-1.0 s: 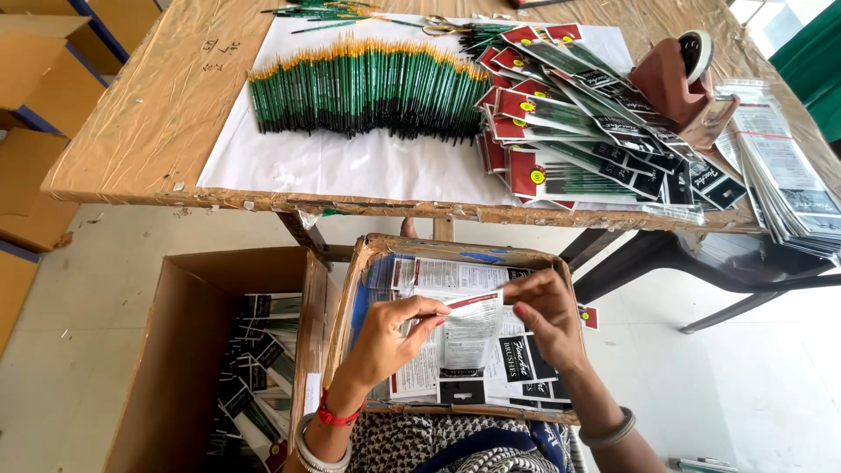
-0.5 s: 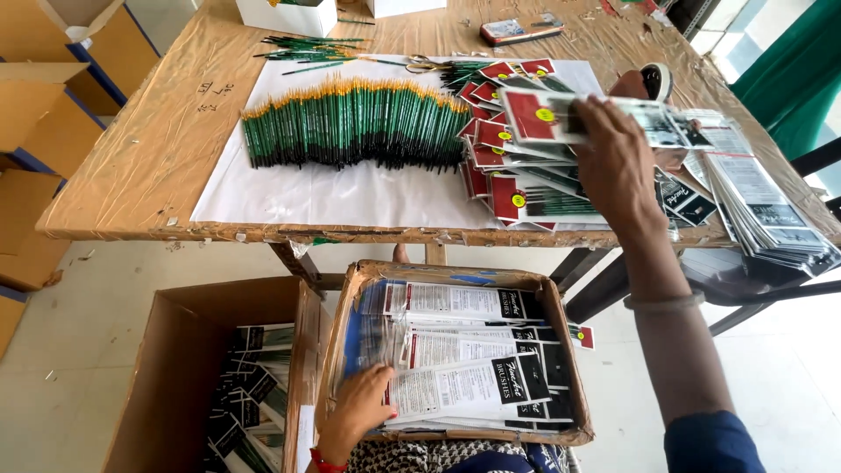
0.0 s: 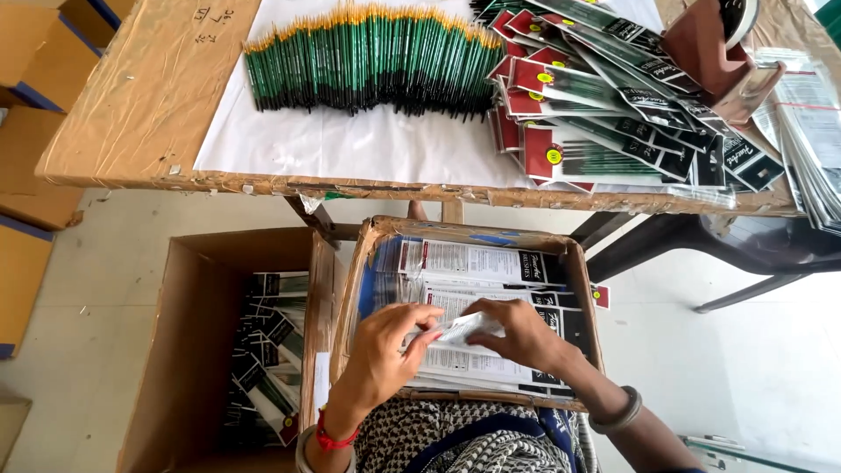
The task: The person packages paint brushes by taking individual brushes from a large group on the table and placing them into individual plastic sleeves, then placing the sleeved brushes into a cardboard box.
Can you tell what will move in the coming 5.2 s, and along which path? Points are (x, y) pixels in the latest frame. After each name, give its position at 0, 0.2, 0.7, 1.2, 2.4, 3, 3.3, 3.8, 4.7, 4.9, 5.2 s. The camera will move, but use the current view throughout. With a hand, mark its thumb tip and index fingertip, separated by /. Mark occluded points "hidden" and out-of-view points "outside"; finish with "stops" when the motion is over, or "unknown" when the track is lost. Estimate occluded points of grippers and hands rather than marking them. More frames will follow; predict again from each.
clear brush packet with red and black card: (456, 334) (486, 340) (504, 342) (504, 350) (483, 355) (629, 40) stops
clear brush packet with red and black card: hidden hidden hidden hidden hidden (491, 330) (477, 321) (511, 316) (523, 323) (482, 343) (480, 345)
left hand: (434, 332)/(431, 311) (464, 320)/(463, 297) (492, 309)/(505, 294) (482, 319)/(488, 278) (458, 322)/(462, 317) (431, 308)/(440, 293) (437, 312)/(439, 296) (503, 320)/(475, 275) (502, 331)/(515, 305) (467, 315)/(478, 286) (465, 311)/(472, 289)
right hand: (471, 350)/(464, 309) (482, 349)/(481, 317) (505, 312)/(493, 284) (673, 272)/(667, 257) (520, 327)/(521, 302) (549, 200)/(556, 155) (477, 343)/(470, 306) (503, 334)/(500, 319) (588, 266)/(583, 259) (656, 255)/(648, 234) (522, 316)/(518, 303)

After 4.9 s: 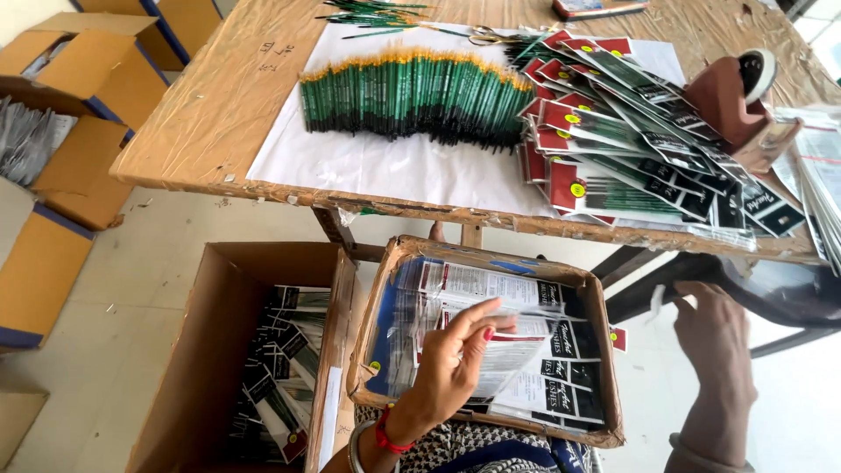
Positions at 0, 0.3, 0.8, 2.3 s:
clear brush packet with red and black card: (502, 361) (500, 364) (505, 370) (644, 105)
left hand: (488, 333)/(500, 306) (486, 330)/(494, 309) (468, 348)/(482, 343) (467, 326)/(459, 304)
right hand: (677, 294)/(670, 272) (540, 342)/(537, 328) (548, 345)/(545, 347) (503, 343)/(506, 324)

